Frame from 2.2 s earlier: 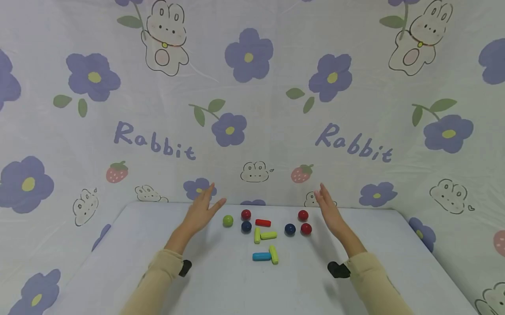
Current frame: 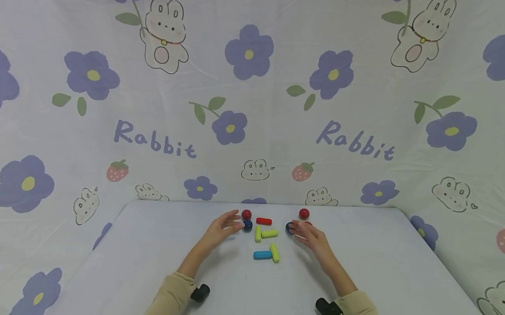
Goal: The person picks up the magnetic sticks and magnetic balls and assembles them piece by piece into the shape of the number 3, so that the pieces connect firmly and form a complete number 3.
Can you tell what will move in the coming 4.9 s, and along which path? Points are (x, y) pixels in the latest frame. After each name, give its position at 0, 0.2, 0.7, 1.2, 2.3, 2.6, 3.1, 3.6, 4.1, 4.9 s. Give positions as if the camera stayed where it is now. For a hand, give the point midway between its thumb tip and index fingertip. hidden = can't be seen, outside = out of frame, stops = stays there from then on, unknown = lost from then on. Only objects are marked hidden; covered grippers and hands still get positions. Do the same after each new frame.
light blue magnetic stick: (263, 255) (263, 255) (263, 255) (263, 255) (263, 255) (263, 255) (259, 251) (246, 243) (241, 239) (241, 239)
red magnetic ball: (308, 225) (308, 225) (308, 225) (308, 225) (318, 227) stops
left hand: (246, 212) (250, 215) (257, 224) (261, 232) (265, 244) (265, 245) (262, 242) (250, 235) (251, 231) (271, 234)
right hand: (297, 216) (293, 220) (289, 224) (290, 218) (290, 220) (291, 222) stops

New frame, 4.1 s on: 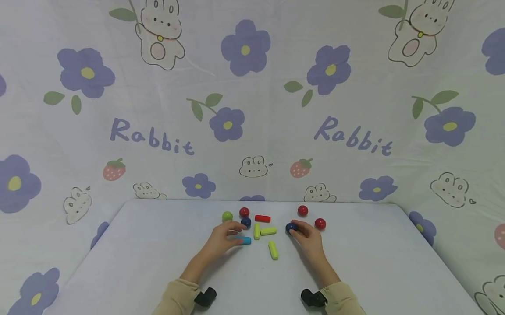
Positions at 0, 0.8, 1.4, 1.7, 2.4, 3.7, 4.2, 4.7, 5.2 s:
dark blue magnetic ball: (291, 228) (291, 228) (291, 228) (291, 227) (291, 228) (291, 226) (292, 226) (289, 231) (283, 237)
left hand: (250, 228) (270, 230) (274, 234) (274, 236) (275, 243) (266, 244) stops

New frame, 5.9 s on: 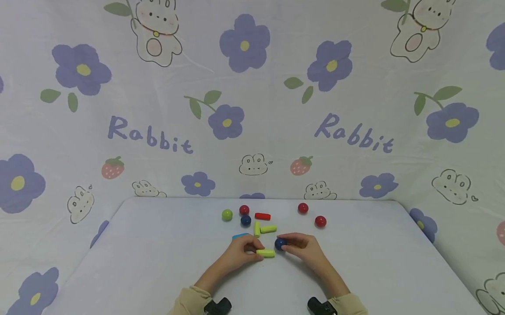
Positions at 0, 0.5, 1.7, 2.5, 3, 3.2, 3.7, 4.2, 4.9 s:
left hand: (266, 244) (267, 244) (267, 243) (264, 232) (253, 218) (251, 214) stops

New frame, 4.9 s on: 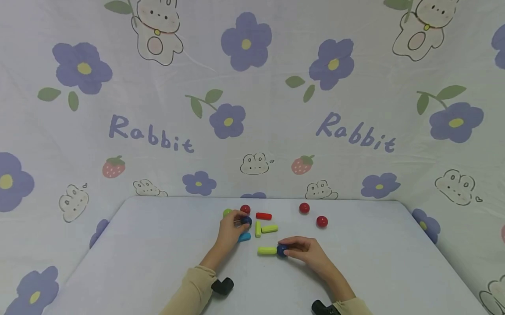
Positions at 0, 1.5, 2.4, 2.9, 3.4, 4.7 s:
dark blue magnetic ball: (246, 221) (252, 233) (253, 244) stops
left hand: (253, 214) (257, 225) (257, 234) (258, 235) (258, 238) (271, 236)

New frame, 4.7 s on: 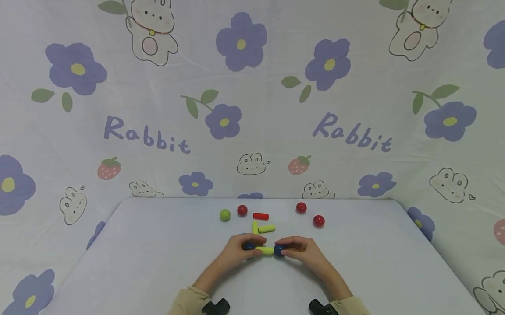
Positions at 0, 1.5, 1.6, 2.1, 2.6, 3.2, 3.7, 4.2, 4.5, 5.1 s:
yellow magnetic stick: (267, 228) (267, 228) (267, 229) (265, 227) (265, 227) (266, 227) (266, 228) (268, 226) (272, 226) (281, 229)
right hand: (281, 238) (281, 221) (280, 220) (272, 218) (267, 219) (268, 220) (268, 220) (270, 217) (275, 217) (283, 219)

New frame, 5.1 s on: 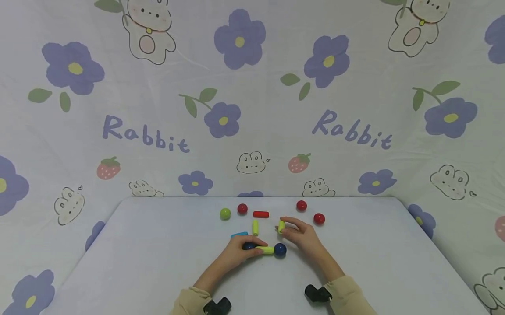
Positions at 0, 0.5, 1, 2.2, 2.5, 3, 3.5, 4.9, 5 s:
yellow magnetic stick: (281, 227) (282, 230) (281, 232) (279, 235) (279, 236) (278, 238) stops
left hand: (269, 239) (268, 239) (268, 239) (269, 238) (270, 235) (276, 236) (278, 243) stops
right hand: (283, 218) (285, 218) (282, 222) (281, 224) (281, 225) (280, 226) (281, 226) (316, 204) (317, 206)

